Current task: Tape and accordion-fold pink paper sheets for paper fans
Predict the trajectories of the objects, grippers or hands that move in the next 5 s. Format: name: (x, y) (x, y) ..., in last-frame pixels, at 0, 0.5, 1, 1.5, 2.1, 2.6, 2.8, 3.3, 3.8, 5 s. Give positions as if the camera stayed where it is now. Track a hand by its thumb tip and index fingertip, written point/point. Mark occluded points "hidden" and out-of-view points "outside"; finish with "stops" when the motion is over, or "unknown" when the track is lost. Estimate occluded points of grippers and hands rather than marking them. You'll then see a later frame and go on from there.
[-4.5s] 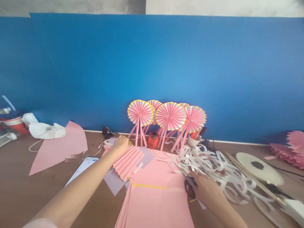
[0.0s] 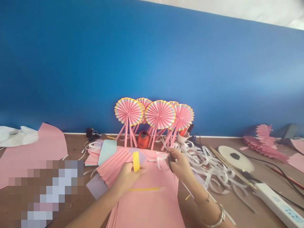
black-handled scissors: (170, 158) (164, 155) (165, 158) (161, 169) (152, 172) (147, 180) stops
small yellow paper piece: (136, 161) (138, 163) (139, 165) (140, 160) (137, 152) stops
left hand: (146, 171)/(145, 170) (146, 169)/(144, 167) (141, 161)/(142, 165) (141, 159)/(138, 154) (140, 158)/(137, 164) (138, 156)/(135, 163) stops
right hand: (168, 161)/(164, 155) (166, 159)/(161, 153) (167, 157)/(164, 151) (153, 165)/(155, 158) (144, 170)/(146, 170) (137, 185)/(140, 181) (137, 185)/(139, 181) (137, 184)/(140, 182) (136, 185)/(140, 183) (136, 184)/(141, 185)

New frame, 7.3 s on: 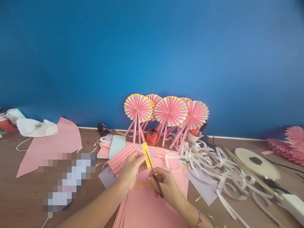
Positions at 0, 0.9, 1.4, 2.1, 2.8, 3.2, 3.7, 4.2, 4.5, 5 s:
black-handled scissors: (155, 177) (154, 180) (154, 178) (154, 178) (154, 178) (154, 177) (154, 177) (155, 177) (160, 181) (175, 165)
small yellow paper piece: (147, 155) (144, 156) (145, 158) (145, 158) (146, 162) (147, 163) (147, 163) (142, 163) (137, 159) (139, 159)
thin yellow paper strip: hidden hidden hidden hidden hidden hidden hidden (152, 169) (145, 160) (150, 158)
left hand: (149, 154)/(145, 160) (144, 149)/(141, 154) (145, 151)/(141, 157) (145, 151)/(141, 157) (148, 153)/(142, 159) (148, 154)/(143, 160) (148, 156)/(144, 161) (144, 151)/(144, 154) (140, 151)/(139, 150) (145, 152)/(142, 152)
right hand: (145, 178)/(150, 182) (143, 184)/(148, 185) (144, 181)/(148, 183) (144, 180)/(149, 184) (144, 180)/(149, 182) (144, 179)/(149, 182) (144, 178)/(151, 182) (147, 179)/(148, 174) (154, 190)/(159, 181) (179, 169)/(174, 164)

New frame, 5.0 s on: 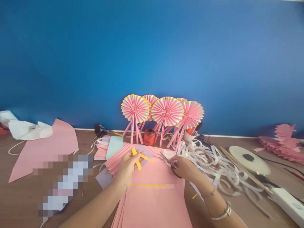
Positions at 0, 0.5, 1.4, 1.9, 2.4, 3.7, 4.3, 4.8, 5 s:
small yellow paper piece: (137, 159) (142, 163) (134, 156) stops
thin yellow paper strip: (147, 158) (154, 161) (171, 182) (171, 190) (171, 191) (173, 191) (174, 192) (171, 189) (168, 189)
pink paper sheet with yellow edge: (152, 208) (152, 208) (152, 208) (152, 208) (152, 208) (152, 208) (152, 208) (152, 208) (155, 219)
left hand: (142, 152)/(139, 152) (149, 157)/(145, 156) (153, 185)/(163, 178) (162, 209)/(166, 202) (163, 212)/(165, 203) (161, 209)/(166, 203) (160, 211)/(166, 203) (157, 208)/(163, 200) (163, 196)/(167, 184)
right hand: (176, 168)/(171, 163) (181, 170)/(174, 168) (177, 185)/(181, 190) (179, 183)/(185, 197) (180, 186)/(183, 196) (184, 190)/(188, 196) (185, 190)/(188, 198) (185, 189)/(186, 195) (181, 186)/(179, 192)

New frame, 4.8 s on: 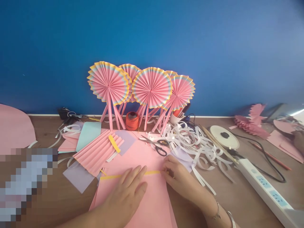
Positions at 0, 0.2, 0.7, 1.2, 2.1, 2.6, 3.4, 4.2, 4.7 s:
black-handled scissors: (157, 146) (157, 146) (157, 146) (157, 146) (157, 146) (155, 143) (166, 148) (137, 163) (137, 163)
thin yellow paper strip: (153, 172) (150, 174) (148, 168) (149, 163) (149, 155) (149, 155) (149, 155) hidden hidden
pink paper sheet with yellow edge: (133, 202) (133, 209) (134, 206) (132, 202) (133, 192) (126, 190) stops
light blue paper piece: (89, 134) (89, 134) (89, 134) (89, 134) (89, 134) (94, 130) (105, 129) (105, 130) (106, 131)
left hand: (138, 193)/(144, 184) (144, 182)/(149, 170) (147, 168)/(147, 175) (147, 163)/(146, 166) (132, 177)/(136, 167) (89, 137)/(85, 131) (106, 134)/(108, 125) (107, 136)/(109, 125) (107, 136)/(110, 126)
right hand: (167, 171)/(168, 178) (163, 171)/(161, 178) (172, 152)/(170, 155) (158, 164)/(156, 165) (167, 154)/(162, 153) (163, 148)/(159, 144) (167, 154)/(168, 154) (126, 173)/(130, 162) (127, 172)/(131, 162)

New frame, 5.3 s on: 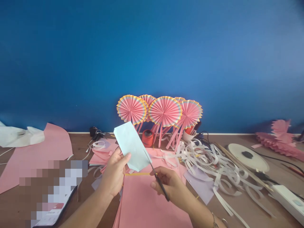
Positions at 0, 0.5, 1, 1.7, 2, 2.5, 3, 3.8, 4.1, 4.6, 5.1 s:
light blue paper piece: (132, 146) (132, 147) (133, 147) (138, 152) (139, 153) (140, 154) (145, 160) (146, 162) (145, 165) (148, 175) (150, 176)
left hand: (134, 151)/(133, 143) (135, 151)/(134, 144) (134, 151)/(134, 145) (139, 156)/(139, 147) (141, 157)/(141, 150) (140, 158)/(141, 150) (146, 164)/(146, 155) (148, 166)/(147, 157) (142, 157)/(146, 155) (146, 162)/(148, 161) (147, 163)/(148, 163)
right hand: (148, 184)/(151, 177) (149, 184)/(152, 178) (148, 184)/(153, 180) (149, 182)/(152, 177) (148, 183)/(153, 179) (149, 185)/(154, 180) (159, 185)/(153, 177) (161, 183)/(156, 178) (160, 186)/(156, 181) (153, 181)/(152, 177) (155, 182)/(154, 178)

